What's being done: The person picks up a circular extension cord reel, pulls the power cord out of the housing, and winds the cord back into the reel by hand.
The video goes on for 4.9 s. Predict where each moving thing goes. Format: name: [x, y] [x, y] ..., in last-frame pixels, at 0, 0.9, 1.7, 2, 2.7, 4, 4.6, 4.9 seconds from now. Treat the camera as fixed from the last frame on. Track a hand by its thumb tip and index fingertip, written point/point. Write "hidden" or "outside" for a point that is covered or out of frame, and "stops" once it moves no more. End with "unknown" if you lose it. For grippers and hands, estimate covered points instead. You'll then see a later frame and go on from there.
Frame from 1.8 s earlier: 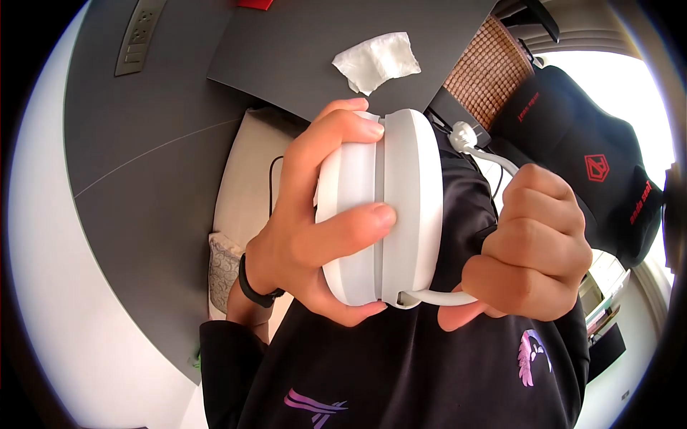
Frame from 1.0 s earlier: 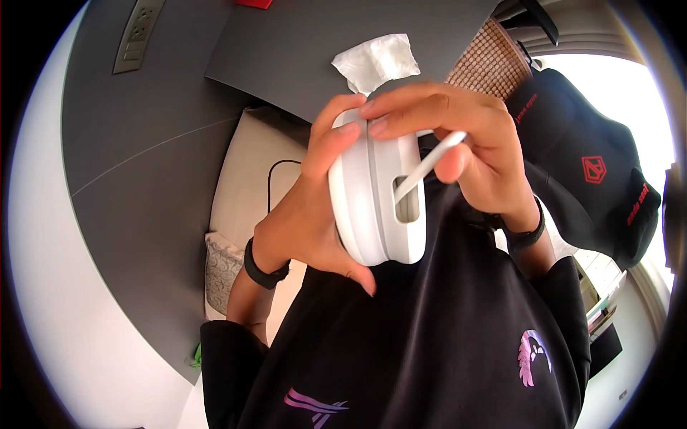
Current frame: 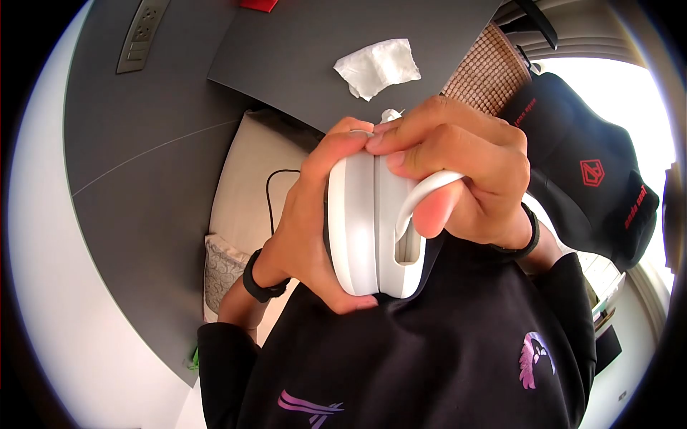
white round extension cord reel: [376, 220] [369, 214] [370, 206] [368, 192] [371, 174] [384, 185] stops
left hand: [376, 298]/[363, 130] [349, 326]/[361, 117] [361, 265]/[386, 122] [361, 251]/[372, 112] [298, 185]/[362, 97] [368, 268]/[381, 115] [367, 252]/[380, 109] [358, 248]/[380, 106]
right hand: [402, 233]/[407, 160] [377, 224]/[404, 173] [386, 221]/[412, 168] [384, 195]/[395, 145] [393, 170]/[397, 142] [411, 172]/[403, 140] [405, 185]/[406, 144] [404, 198]/[408, 150]

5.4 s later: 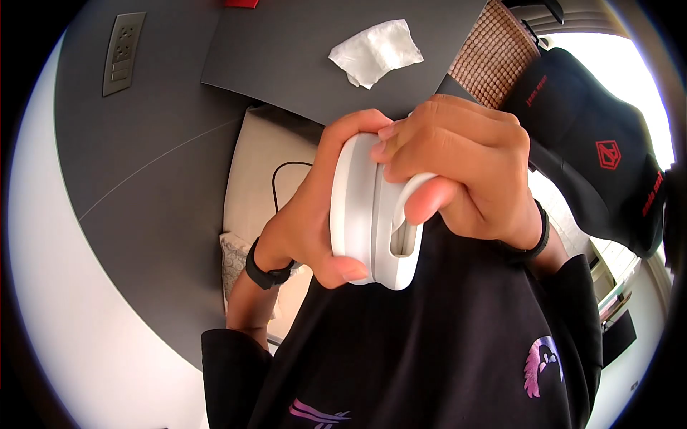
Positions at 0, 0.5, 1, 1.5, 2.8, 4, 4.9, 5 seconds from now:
left hand: [362, 283]/[378, 115] [348, 198]/[375, 119] [362, 286]/[367, 117] [364, 253]/[374, 107] [354, 258]/[372, 110] [367, 292]/[383, 124] [364, 308]/[379, 130] [366, 312]/[378, 133]
right hand: [394, 230]/[403, 162] [402, 236]/[408, 164] [387, 181]/[405, 150] [397, 239]/[400, 165] [390, 246]/[400, 176] [394, 239]/[404, 178] [439, 332]/[472, 241] [443, 317]/[472, 227]

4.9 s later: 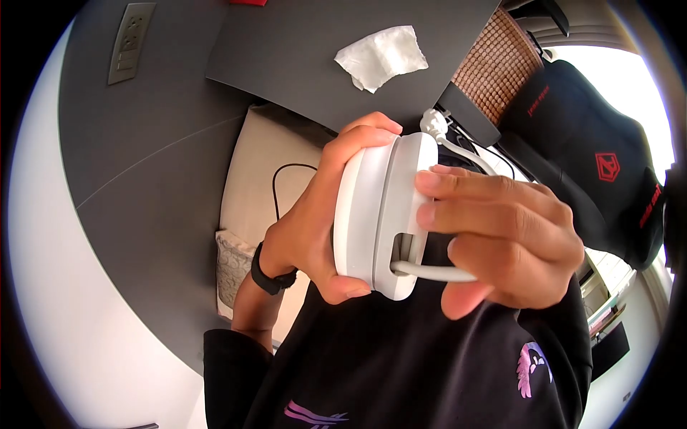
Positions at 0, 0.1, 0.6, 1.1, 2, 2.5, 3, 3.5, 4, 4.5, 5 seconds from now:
white round extension cord reel: [383, 217] [383, 216] [390, 216] [378, 226] [366, 233] [361, 212] [361, 202] [360, 224] [366, 228] [362, 236] [349, 244]
left hand: [362, 308]/[384, 132] [364, 312]/[383, 135] [373, 318]/[371, 135] [364, 321]/[356, 127] [350, 324]/[356, 124] [354, 285]/[336, 103] [332, 252]/[338, 105] [347, 306]/[332, 113] [323, 327]/[342, 108] [344, 305]/[363, 120] [338, 297]/[356, 123]
right hand: [438, 332]/[473, 244] [443, 317]/[473, 230] [457, 307]/[484, 223] [455, 345]/[483, 252] [532, 318]/[495, 228] [511, 147]/[466, 132] [398, 217]/[365, 119] [384, 220]/[359, 151] [405, 264]/[372, 160] [402, 199]/[390, 152] [405, 235]/[386, 168]

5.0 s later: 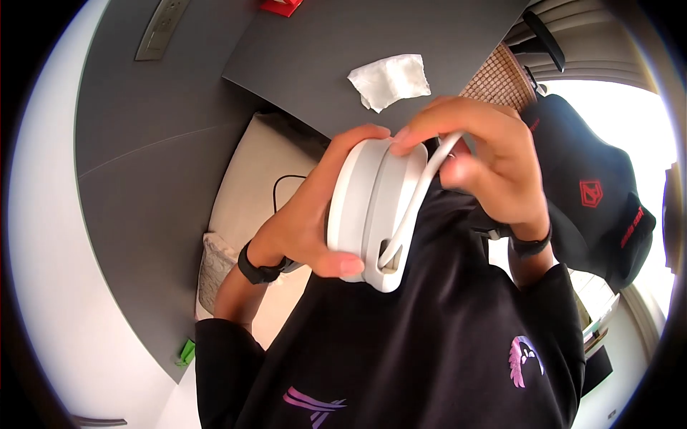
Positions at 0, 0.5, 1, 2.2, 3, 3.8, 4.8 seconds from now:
white round extension cord reel: [376, 213] [372, 204] [367, 217] [370, 213] [371, 203] [364, 208] [375, 190]
left hand: [359, 264]/[380, 127] [360, 278]/[363, 122] [354, 234]/[383, 133] [360, 272]/[376, 133] [349, 252]/[393, 130] [372, 198]/[413, 140] [353, 249]/[372, 110]
right hand: [431, 191]/[412, 154] [407, 221]/[441, 178] [402, 244]/[435, 187] [412, 172]/[429, 153] [422, 148]/[434, 140] [454, 161]/[456, 133] [417, 203]/[396, 130]

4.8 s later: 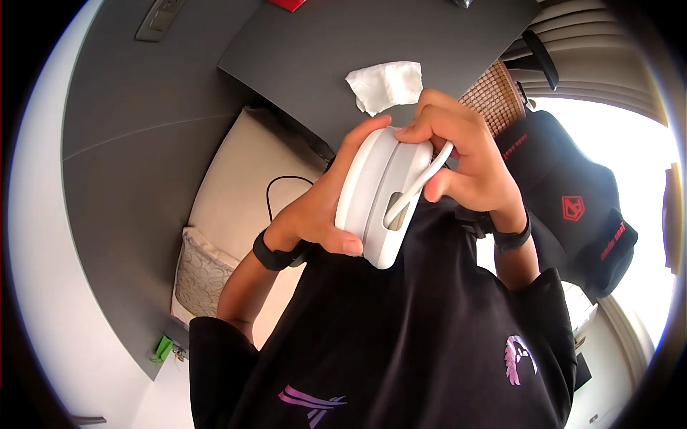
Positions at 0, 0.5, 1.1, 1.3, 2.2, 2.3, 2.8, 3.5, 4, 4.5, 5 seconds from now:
white round extension cord reel: [383, 197] [384, 207] [385, 209] [388, 209] [385, 205] [384, 205] [382, 207] [383, 206] [384, 213] [382, 203] [386, 203]
left hand: [361, 255]/[380, 116] [358, 217]/[388, 127] [376, 191]/[395, 134] [370, 263]/[395, 139] [386, 185]/[391, 127] [383, 211]/[393, 127] [380, 197]/[391, 128] [372, 187]/[391, 139] [367, 274]/[382, 140] [374, 234]/[382, 121] [375, 233]/[387, 120]
right hand: [429, 214]/[405, 139] [420, 203]/[413, 152] [430, 188]/[412, 151] [422, 179]/[413, 150] [412, 186]/[411, 147] [409, 184]/[410, 146] [432, 204]/[406, 148] [409, 186]/[409, 147] [410, 183]/[403, 150] [406, 180]/[407, 143] [448, 170]/[464, 138]

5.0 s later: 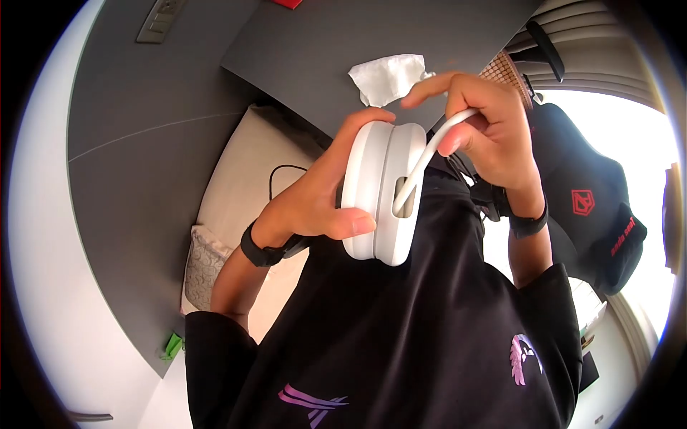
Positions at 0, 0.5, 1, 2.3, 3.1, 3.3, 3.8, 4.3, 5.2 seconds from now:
white round extension cord reel: [383, 193] [375, 193] [368, 200] [391, 198] [385, 190] [380, 192] [379, 193] [381, 200] [385, 192]
left hand: [372, 224]/[385, 109] [363, 270]/[363, 113] [340, 231]/[376, 115] [373, 256]/[402, 123] [373, 266]/[382, 114] [371, 263]/[380, 117] [347, 259]/[386, 113] [369, 166]/[404, 134] [352, 250]/[396, 113]
right hand: [445, 155]/[464, 125] [426, 126]/[449, 135] [431, 138]/[450, 151] [489, 117]/[477, 104] [413, 149]/[407, 125] [411, 143]/[411, 134] [415, 121]/[417, 139] [434, 129]/[432, 152] [455, 125]/[441, 148]

